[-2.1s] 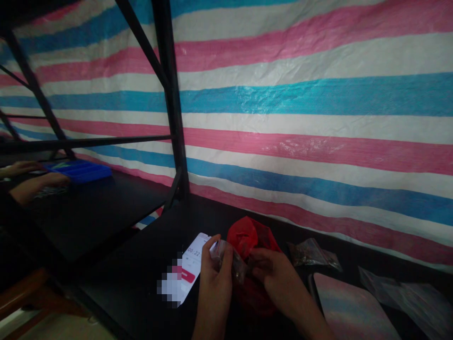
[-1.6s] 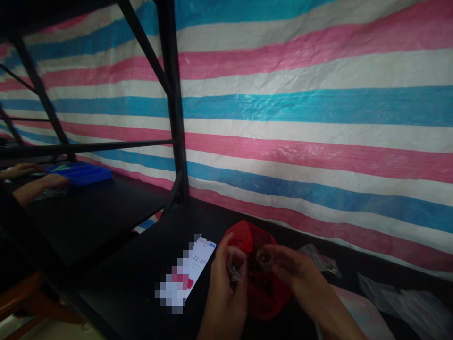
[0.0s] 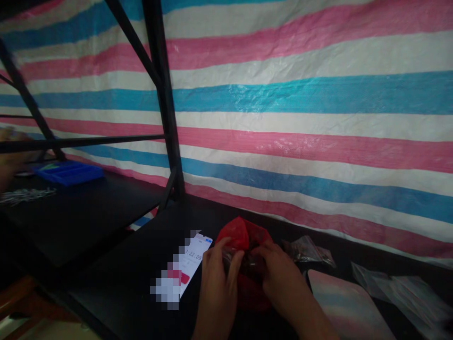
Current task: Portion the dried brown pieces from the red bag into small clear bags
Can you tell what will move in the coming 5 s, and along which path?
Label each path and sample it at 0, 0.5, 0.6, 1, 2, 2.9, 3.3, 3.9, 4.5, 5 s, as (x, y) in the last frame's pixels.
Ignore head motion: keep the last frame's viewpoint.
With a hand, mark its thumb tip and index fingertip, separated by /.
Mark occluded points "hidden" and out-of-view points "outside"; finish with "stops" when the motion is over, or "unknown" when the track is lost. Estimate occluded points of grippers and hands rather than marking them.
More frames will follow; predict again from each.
small clear zip bag: (228, 261) (221, 258) (218, 258) (221, 265) (240, 264) (222, 259) (216, 259) (208, 264) (261, 281) (229, 267)
small clear plastic scoop cup: (251, 263) (253, 255) (251, 257) (246, 264) (247, 256) (254, 264) (265, 258) (283, 226) (279, 253) (276, 278)
left hand: (236, 250)/(229, 240) (231, 239)/(232, 240) (227, 236)/(230, 240) (214, 231)/(223, 238) (248, 267)/(238, 233) (235, 249)/(229, 242) (221, 262)/(221, 246) (224, 251)/(210, 241) (274, 282)/(272, 264) (241, 259)/(237, 249)
right hand: (266, 269)/(247, 262) (265, 258)/(250, 247) (261, 260)/(246, 251) (253, 269)/(237, 258) (260, 261)/(233, 252) (265, 267)/(248, 261) (274, 263)/(259, 253) (284, 233)/(282, 220) (286, 292)/(268, 285) (284, 278)/(264, 274)

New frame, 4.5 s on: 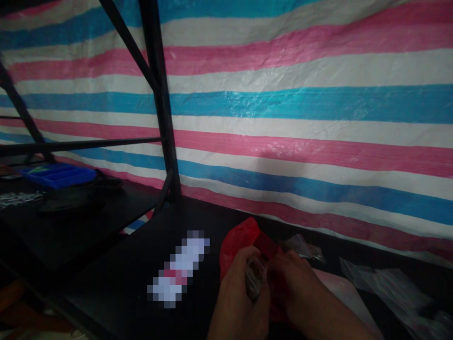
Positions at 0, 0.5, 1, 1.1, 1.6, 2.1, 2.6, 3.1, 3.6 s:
small clear zip bag: (254, 277) (225, 265) (223, 261) (222, 259) (220, 254) (238, 262) (274, 268) (267, 265) (260, 268)
small clear plastic scoop cup: (272, 250) (268, 273) stops
left hand: (266, 277)/(265, 261) (236, 257)/(232, 248) (232, 259)/(226, 242) (231, 258)/(223, 240) (229, 253)/(219, 234) (246, 260)/(237, 237) (283, 268)/(252, 240) (251, 264)/(250, 252) (250, 270)/(246, 250)
right hand: (278, 287)/(262, 281) (276, 273)/(258, 270) outside outside (253, 330)/outside (264, 256)/(252, 257) (284, 250)/(278, 254) (270, 246)/(266, 255) (263, 248)/(258, 258)

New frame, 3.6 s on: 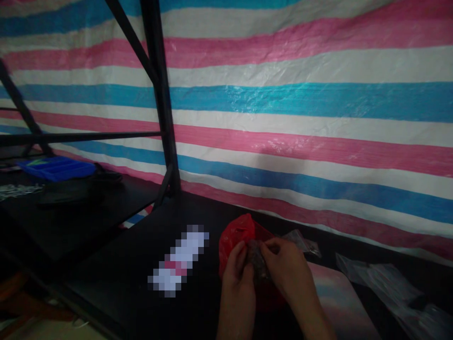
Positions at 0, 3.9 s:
small clear zip bag: (258, 261) (315, 255)
left hand: (248, 263)/(244, 243) (269, 304)/(281, 295)
right hand: (261, 242)/(256, 251) (321, 236)/(312, 244)

